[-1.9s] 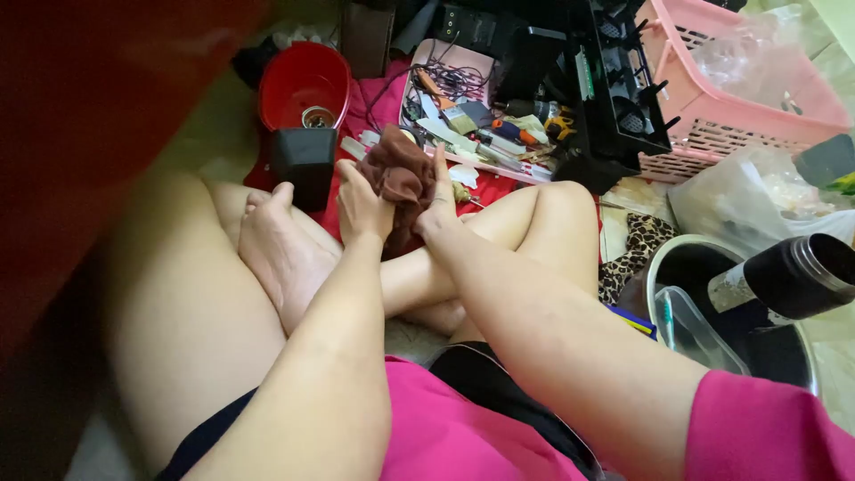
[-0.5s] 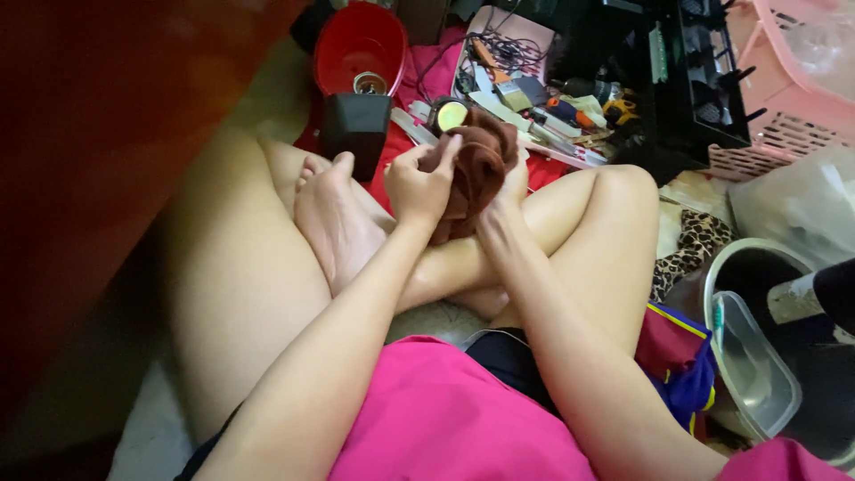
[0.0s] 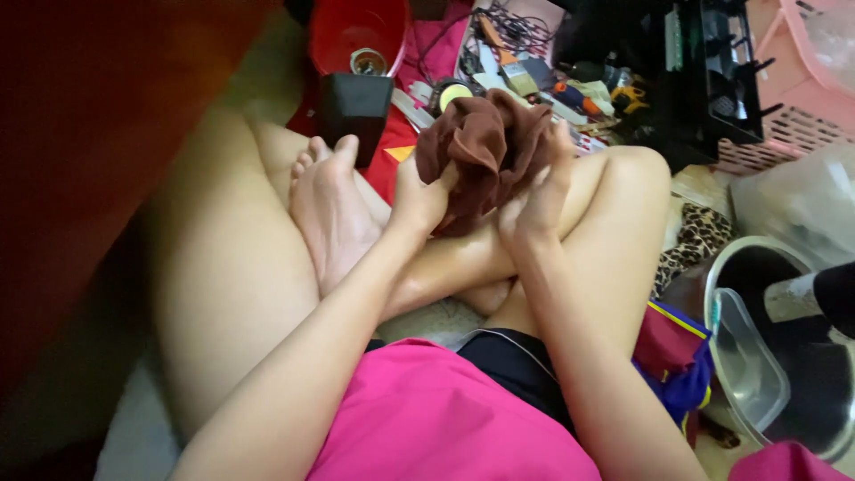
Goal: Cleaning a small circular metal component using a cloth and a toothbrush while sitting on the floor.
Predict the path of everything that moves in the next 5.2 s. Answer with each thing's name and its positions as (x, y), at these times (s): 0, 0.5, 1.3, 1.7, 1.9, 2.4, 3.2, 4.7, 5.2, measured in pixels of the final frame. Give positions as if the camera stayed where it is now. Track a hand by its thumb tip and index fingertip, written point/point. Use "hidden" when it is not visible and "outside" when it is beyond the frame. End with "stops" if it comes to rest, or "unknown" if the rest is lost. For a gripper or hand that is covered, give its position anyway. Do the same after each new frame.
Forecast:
brown cloth: (484, 150) (481, 154) (575, 247) (605, 246) (611, 271) (574, 291) (594, 303) (557, 286) (557, 286)
black plastic plate with round hole: hidden (475, 127) (635, 270) (644, 271) (672, 333) (692, 283) (726, 304) (457, 172) (466, 172)
left hand: (452, 156)/(447, 149) (393, 156)/(405, 148) (563, 182)/(577, 191) (602, 314)/(591, 238) (599, 230)/(602, 235) (512, 223)/(467, 187) (570, 257)/(596, 222) (418, 147)/(416, 147) (423, 149)/(423, 153)
right hand: (567, 126)/(538, 97) (602, 151)/(608, 137) (621, 259)/(641, 249) (632, 275)/(648, 267) (723, 346)/(727, 345) (722, 285)/(683, 260) (753, 303)/(736, 308) (495, 159)/(494, 159) (520, 151)/(502, 160)

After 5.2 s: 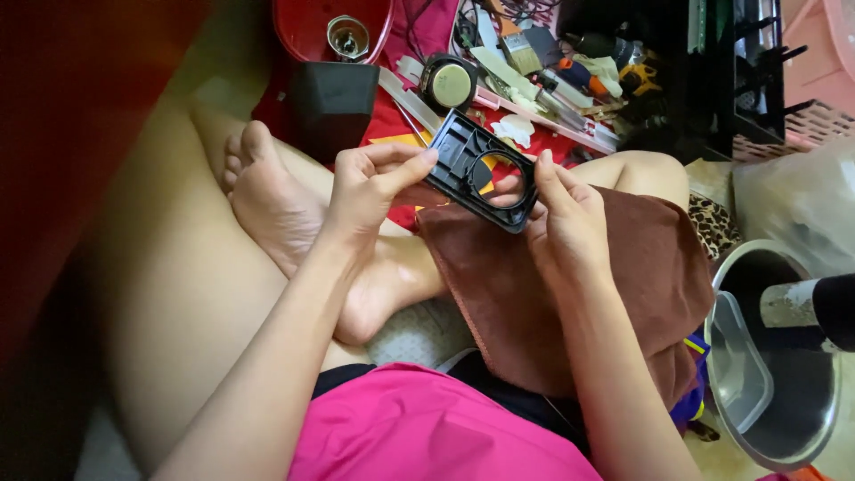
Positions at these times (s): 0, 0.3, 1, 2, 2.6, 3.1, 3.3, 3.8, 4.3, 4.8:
black plastic plate with round hole: (481, 171) (467, 154) (396, 190) (400, 194) (402, 200) (390, 187) stops
small round metal speaker driver: (347, 37) (347, 37) (347, 37) (348, 48) (349, 57) outside outside outside outside outside
red oval plastic tub: (333, 20) (333, 20) (333, 20) (333, 20) (333, 20) (333, 20) (333, 20) (333, 20) (333, 20) outside
left hand: (436, 154)/(435, 156) (353, 133)/(351, 135) (325, 140)/(320, 140) (332, 62)/(339, 33) (329, 69)/(326, 51) (337, 12)/outside outside outside outside outside/(324, 1)
right hand: (548, 156)/(525, 159) (505, 110)/(504, 112) (410, 167)/(412, 165) (409, 181)/(424, 174) (409, 186)/(423, 182) (431, 151)/(433, 154) (434, 126)/(431, 123) outside (352, 29)/(387, 53) (393, 29)/(386, 31)

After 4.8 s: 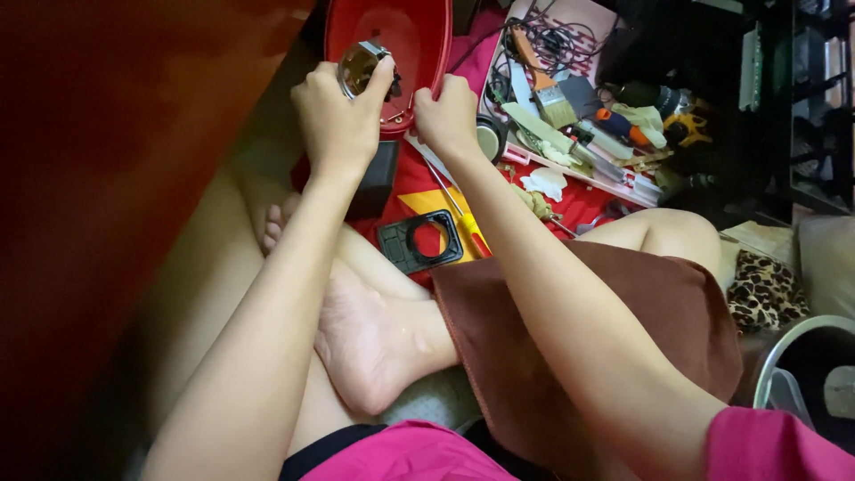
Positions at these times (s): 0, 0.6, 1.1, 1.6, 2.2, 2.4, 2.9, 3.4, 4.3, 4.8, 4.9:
small round metal speaker driver: (366, 72) (493, 53) (525, 182) (467, 208) (432, 196) (436, 192) (437, 194) stops
red oval plastic tub: (389, 56) (541, 45) (502, 140) (457, 179) (456, 186) stops
left hand: (387, 63)/(361, 87) (529, 54)/(491, 63) (570, 195)/(521, 179) (498, 220)/(462, 196) (420, 193)/(433, 224) (429, 198)/(438, 221) (440, 195)/(436, 214) (445, 191)/(427, 209) (440, 192)/(433, 211) (454, 194)/(435, 211) (456, 194)/(434, 212)
right hand: (427, 94)/(422, 94) (578, 103)/(573, 98) (535, 219)/(536, 225) (504, 229)/(530, 200) (436, 189)/(425, 193) (452, 187)/(434, 192) (462, 183)/(444, 197) (464, 174)/(461, 192) (450, 177)/(447, 199) (464, 178)/(459, 192) (462, 178)/(460, 195)

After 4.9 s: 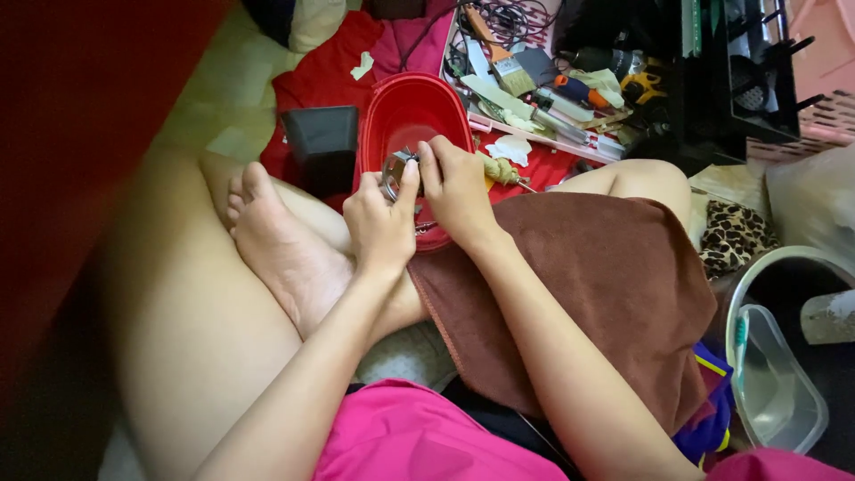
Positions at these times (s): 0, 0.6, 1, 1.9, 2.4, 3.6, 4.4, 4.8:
left hand: (415, 162)/(399, 185) (417, 164)/(400, 187) (421, 167)/(402, 190) (395, 157)/(397, 182) (386, 156)/(399, 189) (369, 151)/(409, 191) (390, 153)/(412, 186) (397, 155)/(414, 193)
right hand: (420, 146)/(421, 166) (421, 149)/(433, 158) (426, 149)/(437, 157) (406, 167)/(415, 174) (414, 160)/(415, 173) (447, 155)/(440, 152) (402, 172)/(410, 171) (409, 168)/(414, 175)

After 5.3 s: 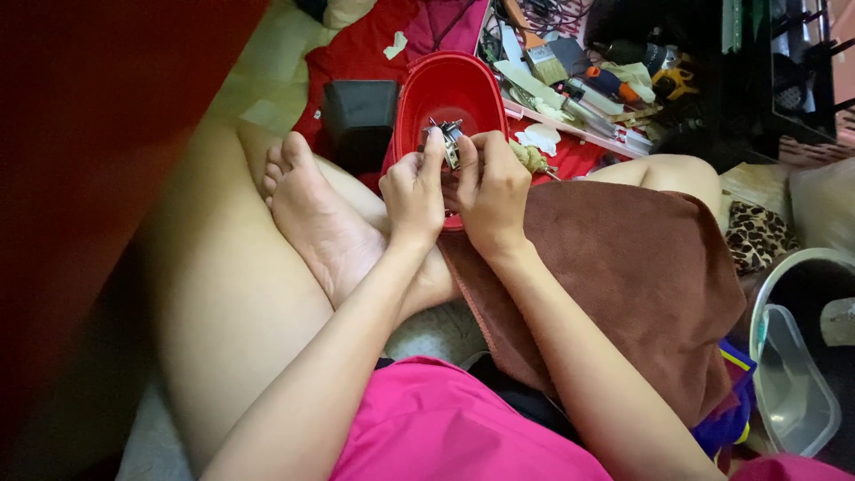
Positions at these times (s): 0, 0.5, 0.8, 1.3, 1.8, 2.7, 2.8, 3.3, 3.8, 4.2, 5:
left hand: (440, 132)/(446, 170) (412, 125)/(443, 174) (442, 127)/(453, 172) (443, 133)/(447, 170) (445, 133)/(453, 159) (441, 131)/(450, 151) (440, 130)/(448, 152) (435, 128)/(447, 169) (416, 120)/(440, 165) (422, 119)/(438, 163) (430, 127)/(444, 171)
right hand: (461, 137)/(463, 152) (475, 136)/(474, 125) (444, 146)/(444, 134) (461, 140)/(456, 142) (463, 139)/(454, 132) (487, 141)/(476, 168) (494, 137)/(477, 171) (479, 139)/(478, 167) (459, 151)/(451, 137) (441, 158)/(442, 142) (455, 151)/(471, 146)

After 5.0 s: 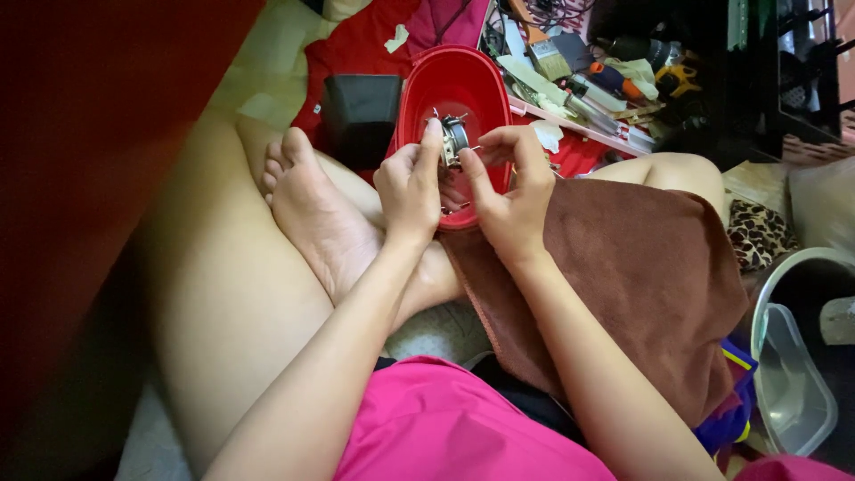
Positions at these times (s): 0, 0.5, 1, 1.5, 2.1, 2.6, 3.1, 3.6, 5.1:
small round metal speaker driver: (452, 140) (463, 143) (462, 144) (448, 137) (446, 138) (455, 133) (445, 129) (467, 130) (463, 131)
left hand: (437, 122)/(449, 167) (453, 128)/(457, 166) (452, 129)/(456, 167) (430, 119)/(451, 166) (419, 115)/(450, 166) (431, 116)/(454, 163) (418, 113)/(446, 152) (459, 127)/(464, 148) (457, 128)/(456, 143)
right hand: (462, 147)/(479, 142) (467, 145)/(487, 139) (472, 146)/(488, 137) (461, 148)/(464, 139) (453, 153)/(464, 141) (464, 149)/(471, 150) (475, 137)/(475, 147) (495, 112)/(468, 164) (504, 127)/(485, 175)

